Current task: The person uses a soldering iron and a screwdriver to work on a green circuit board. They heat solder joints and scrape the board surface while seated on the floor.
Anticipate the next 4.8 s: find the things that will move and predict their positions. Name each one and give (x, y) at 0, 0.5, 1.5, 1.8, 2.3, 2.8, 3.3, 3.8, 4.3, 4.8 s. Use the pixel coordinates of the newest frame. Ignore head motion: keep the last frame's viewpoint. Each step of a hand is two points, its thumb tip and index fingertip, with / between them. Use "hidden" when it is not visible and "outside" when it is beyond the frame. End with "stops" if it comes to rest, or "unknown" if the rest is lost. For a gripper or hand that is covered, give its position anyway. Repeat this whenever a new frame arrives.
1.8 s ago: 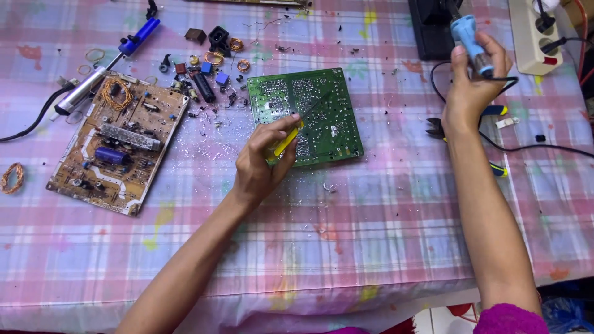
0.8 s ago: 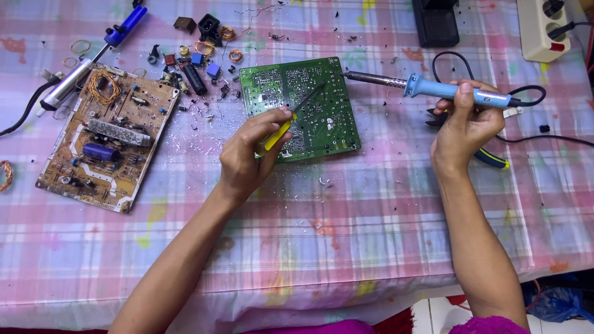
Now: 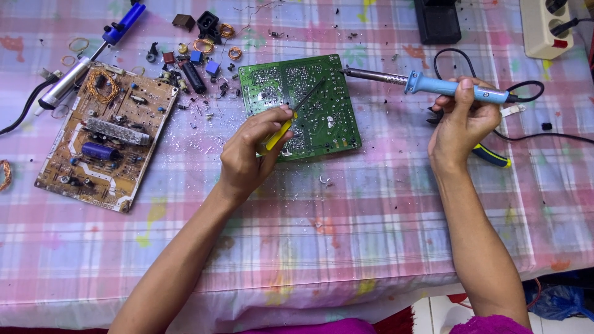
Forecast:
light blue soldering iron: (422, 83) (420, 84) (400, 107) (398, 111) (419, 98) (412, 100) (409, 97) (406, 97) (407, 96) (427, 95)
yellow-handled screwdriver: (292, 116) (292, 117) (294, 115) (292, 118) (293, 116) (293, 115) (294, 114) (294, 115) (293, 115) (269, 115)
left hand: (291, 135)/(278, 132) (292, 135)/(278, 131) (294, 130)/(284, 126) (294, 131)/(284, 127) (292, 133)/(280, 128) (292, 132)/(279, 127) (292, 133)/(281, 127) (292, 132)/(281, 127) (292, 131)/(281, 127) (274, 131)/(262, 124)
right hand: (468, 80)/(464, 85) (466, 80)/(462, 86) (421, 116)/(422, 114) (420, 119)/(420, 119) (454, 106)/(449, 104) (447, 105)/(444, 104) (444, 103)/(439, 101) (439, 105)/(434, 103) (440, 102)/(437, 101) (467, 96)/(463, 100)

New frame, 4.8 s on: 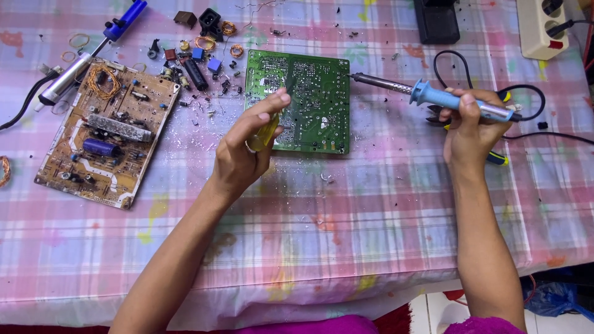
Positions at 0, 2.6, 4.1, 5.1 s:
light blue soldering iron: (428, 94) hidden (424, 35) (406, 28)
yellow-handled screwdriver: (275, 111) (260, 90) stops
green circuit board: (298, 102) (291, 78) (294, 82) (294, 82)
left hand: (278, 127)/(268, 120) (257, 104)/(240, 96) (254, 106)/(236, 99) (255, 106)/(237, 100)

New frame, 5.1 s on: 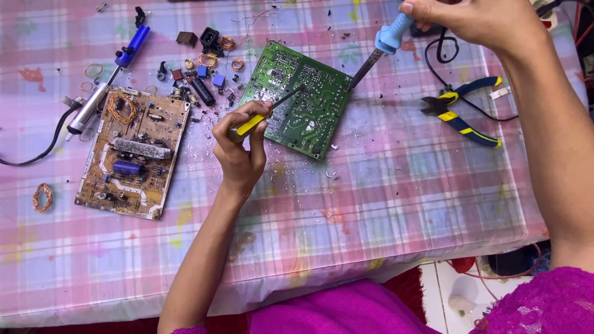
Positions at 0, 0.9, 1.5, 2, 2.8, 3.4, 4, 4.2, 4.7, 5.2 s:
light blue soldering iron: (392, 34) (378, 29) (381, 25) (393, 49) (410, 86) (399, 105) (416, 93) (413, 95) (417, 86) (405, 89)
yellow-handled screwdriver: (268, 110) (276, 119) stops
green circuit board: (295, 99) (301, 111) stops
left hand: (263, 122)/(247, 120) (272, 134)/(258, 130) (271, 132)/(256, 129) (271, 133)/(257, 133) (277, 129)/(264, 127) (278, 128)/(265, 127) (274, 133)/(258, 131) stops
right hand: (406, 4)/(419, 20) (390, 4)/(400, 2) outside/(407, 14) unknown

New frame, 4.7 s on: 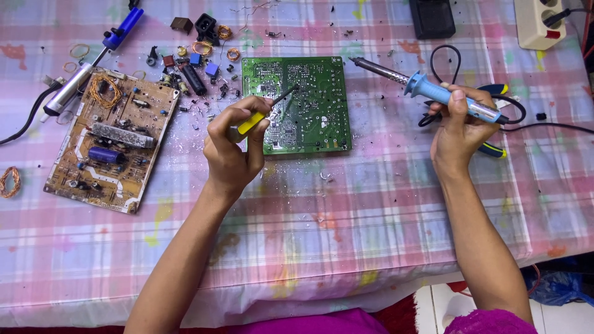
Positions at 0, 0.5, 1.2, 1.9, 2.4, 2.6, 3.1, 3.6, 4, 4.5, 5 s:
light blue soldering iron: (423, 87) (411, 90) (411, 89) (417, 88) (417, 89) (418, 86) (390, 17) (380, 0) (428, 68) (426, 80) (425, 82)
right hand: (458, 92)/(452, 93) (445, 91)/(440, 92) (445, 91)/(441, 91) (454, 89)/(450, 92) (453, 88)/(450, 91) (453, 82)/(451, 87) outside outside (466, 52)/(467, 61) (461, 72)/(460, 80) (460, 75)/(454, 85)

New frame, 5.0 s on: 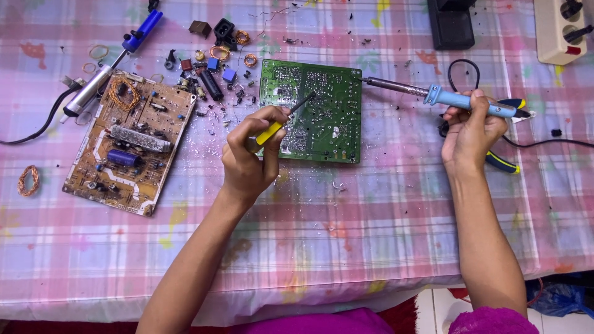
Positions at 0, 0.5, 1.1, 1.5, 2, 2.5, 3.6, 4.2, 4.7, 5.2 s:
light blue soldering iron: (441, 96) (442, 94) (444, 96) (443, 96) (438, 52) (434, 46) (432, 31) (436, 42) (423, 31) hidden
yellow-handled screwdriver: (285, 118) (286, 119) (286, 119) (286, 120) (299, 131) (299, 131) (301, 129) (300, 130) (301, 129) (294, 123)
left hand: (282, 134)/(265, 128) (283, 135)/(267, 130) (283, 135)/(266, 129) (282, 136)/(268, 130) (297, 145)/(289, 147) (298, 146)/(291, 149) (300, 147)/(294, 149) (299, 146)/(291, 146) (300, 147)/(293, 150) (298, 144)/(289, 144)
right hand: (477, 92)/(470, 102) (485, 87)/(477, 98) (485, 89)/(477, 97) (487, 86)/(480, 96) (479, 18)/(472, 42) (472, 7)/(470, 28) outside/(472, 2) (467, 11)/(469, 25) (449, 3)/(452, 3) unknown

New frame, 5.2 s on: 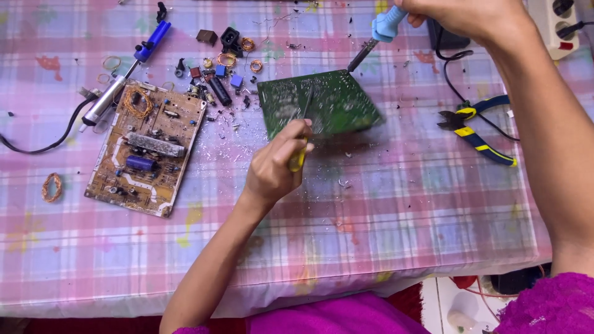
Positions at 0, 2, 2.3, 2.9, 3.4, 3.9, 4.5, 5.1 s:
light blue soldering iron: hidden hidden (376, 21) (418, 55) (427, 90) (425, 95) (422, 98) (429, 96)
yellow-handled screwdriver: (303, 125) (299, 121) (299, 122) (303, 131) (304, 136) (302, 128) (302, 128) (306, 145)
green circuit board: (318, 106) (312, 110) (314, 110) (314, 122) stops
left hand: (307, 145)/(299, 144) (305, 140)/(296, 139) (301, 141)/(296, 142) (306, 146)/(300, 145) (307, 147)/(300, 145) (300, 141)/(290, 141) (301, 143)/(289, 142) (305, 157)/(296, 156)

